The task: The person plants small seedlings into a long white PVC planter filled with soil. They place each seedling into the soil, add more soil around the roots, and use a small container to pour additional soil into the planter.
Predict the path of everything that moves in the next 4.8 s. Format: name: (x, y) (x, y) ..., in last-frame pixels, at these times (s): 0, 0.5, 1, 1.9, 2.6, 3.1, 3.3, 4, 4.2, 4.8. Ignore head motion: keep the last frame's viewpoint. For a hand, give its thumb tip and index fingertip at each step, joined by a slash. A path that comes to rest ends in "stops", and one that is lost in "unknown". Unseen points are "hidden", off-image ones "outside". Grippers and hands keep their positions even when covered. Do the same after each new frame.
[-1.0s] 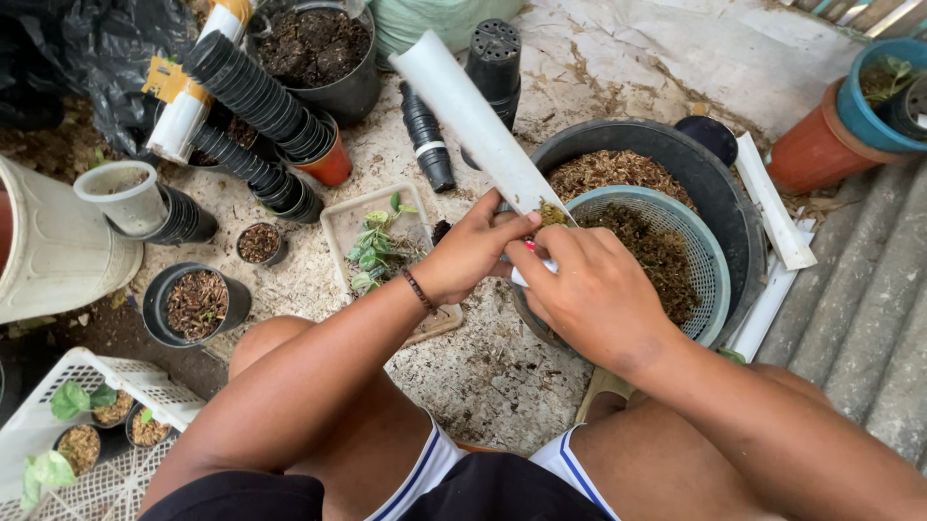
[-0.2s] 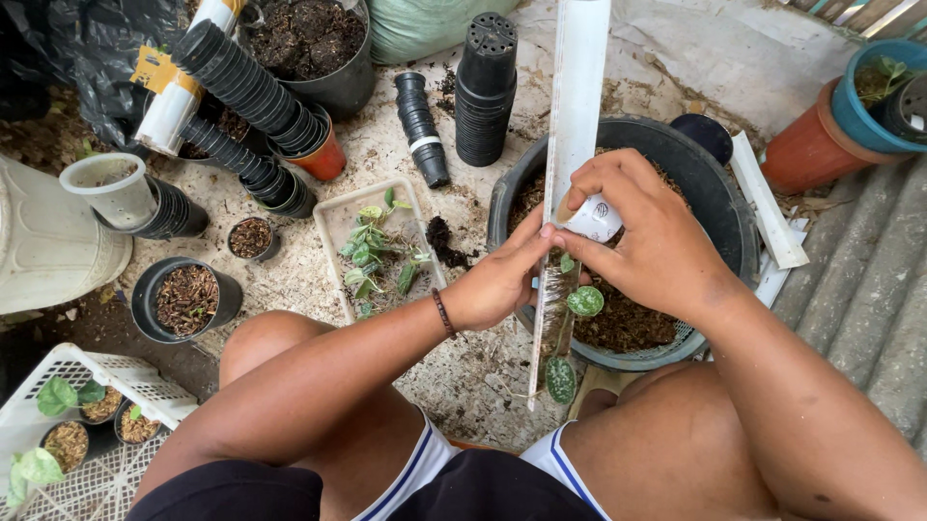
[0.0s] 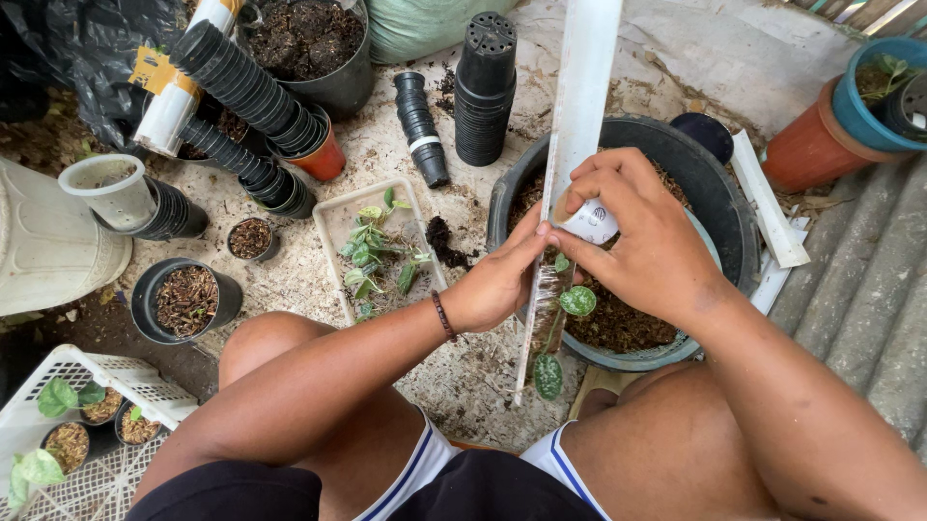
white PVC half-pipe planter with moss and seedling: (571, 159) (581, 159) (573, 159) (549, 164) (558, 171) (586, 181) (592, 172) (603, 197) stops
roll of clear tape with white cardboard core: (589, 219) (596, 200) (604, 207) (604, 223) (591, 231) (589, 240) (591, 233) (547, 222) (543, 222) (529, 224)
left hand: (543, 222)/(562, 196) (533, 217)/(558, 200) (524, 209)/(560, 206) (509, 199)/(538, 189) (511, 198)/(551, 207) (512, 191)/(546, 175) (501, 182)/(552, 202) (533, 222)/(538, 203) (531, 230)/(552, 225) (533, 236)/(551, 239)
right hand: (557, 238)/(576, 207) (558, 227)/(594, 199) (564, 226)/(605, 206) (564, 232)/(606, 218) (566, 248)/(576, 192) (560, 259)/(544, 219) (565, 245)/(552, 203) stops

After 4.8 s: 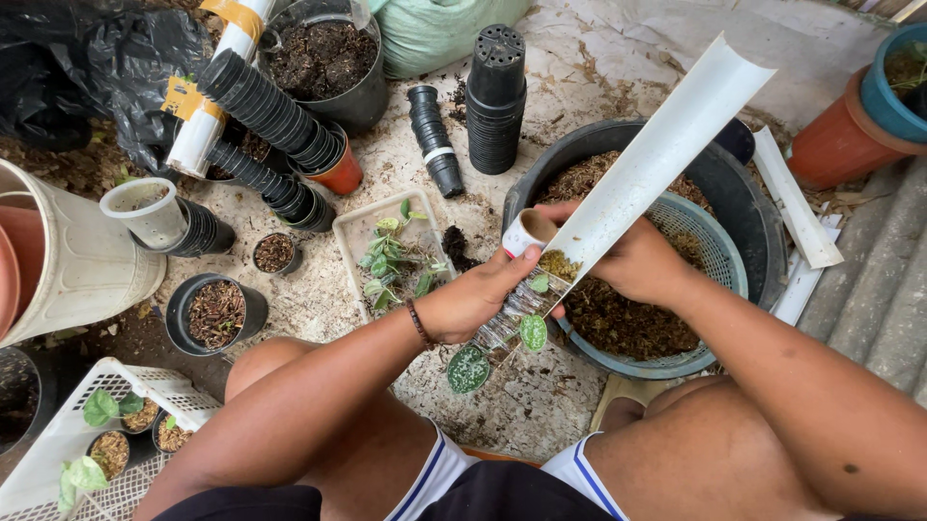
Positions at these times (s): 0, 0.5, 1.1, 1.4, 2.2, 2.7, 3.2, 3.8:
white PVC half-pipe planter with moss and seedling: (607, 210) (624, 207) (598, 199) (578, 191) (585, 185) (565, 171) (542, 164) (586, 188)
roll of clear tape with white cardboard core: (529, 234) (541, 234) (547, 239) (578, 274) (644, 210) (627, 196) (606, 216) (593, 245)
left hand: (532, 246)/(553, 249) (553, 264)/(541, 229) (547, 270)/(563, 262) (535, 253)/(550, 218) (543, 242)/(564, 222) (528, 233)/(555, 217) (505, 219)/(541, 216) (522, 228)/(553, 239)
right hand: (565, 256)/(550, 215) (529, 250)/(555, 234) (541, 240)/(549, 247) (555, 283)/(575, 276) (608, 230)/(645, 226) (590, 215)/(630, 215) (576, 233)/(606, 233) (572, 267)/(564, 226)

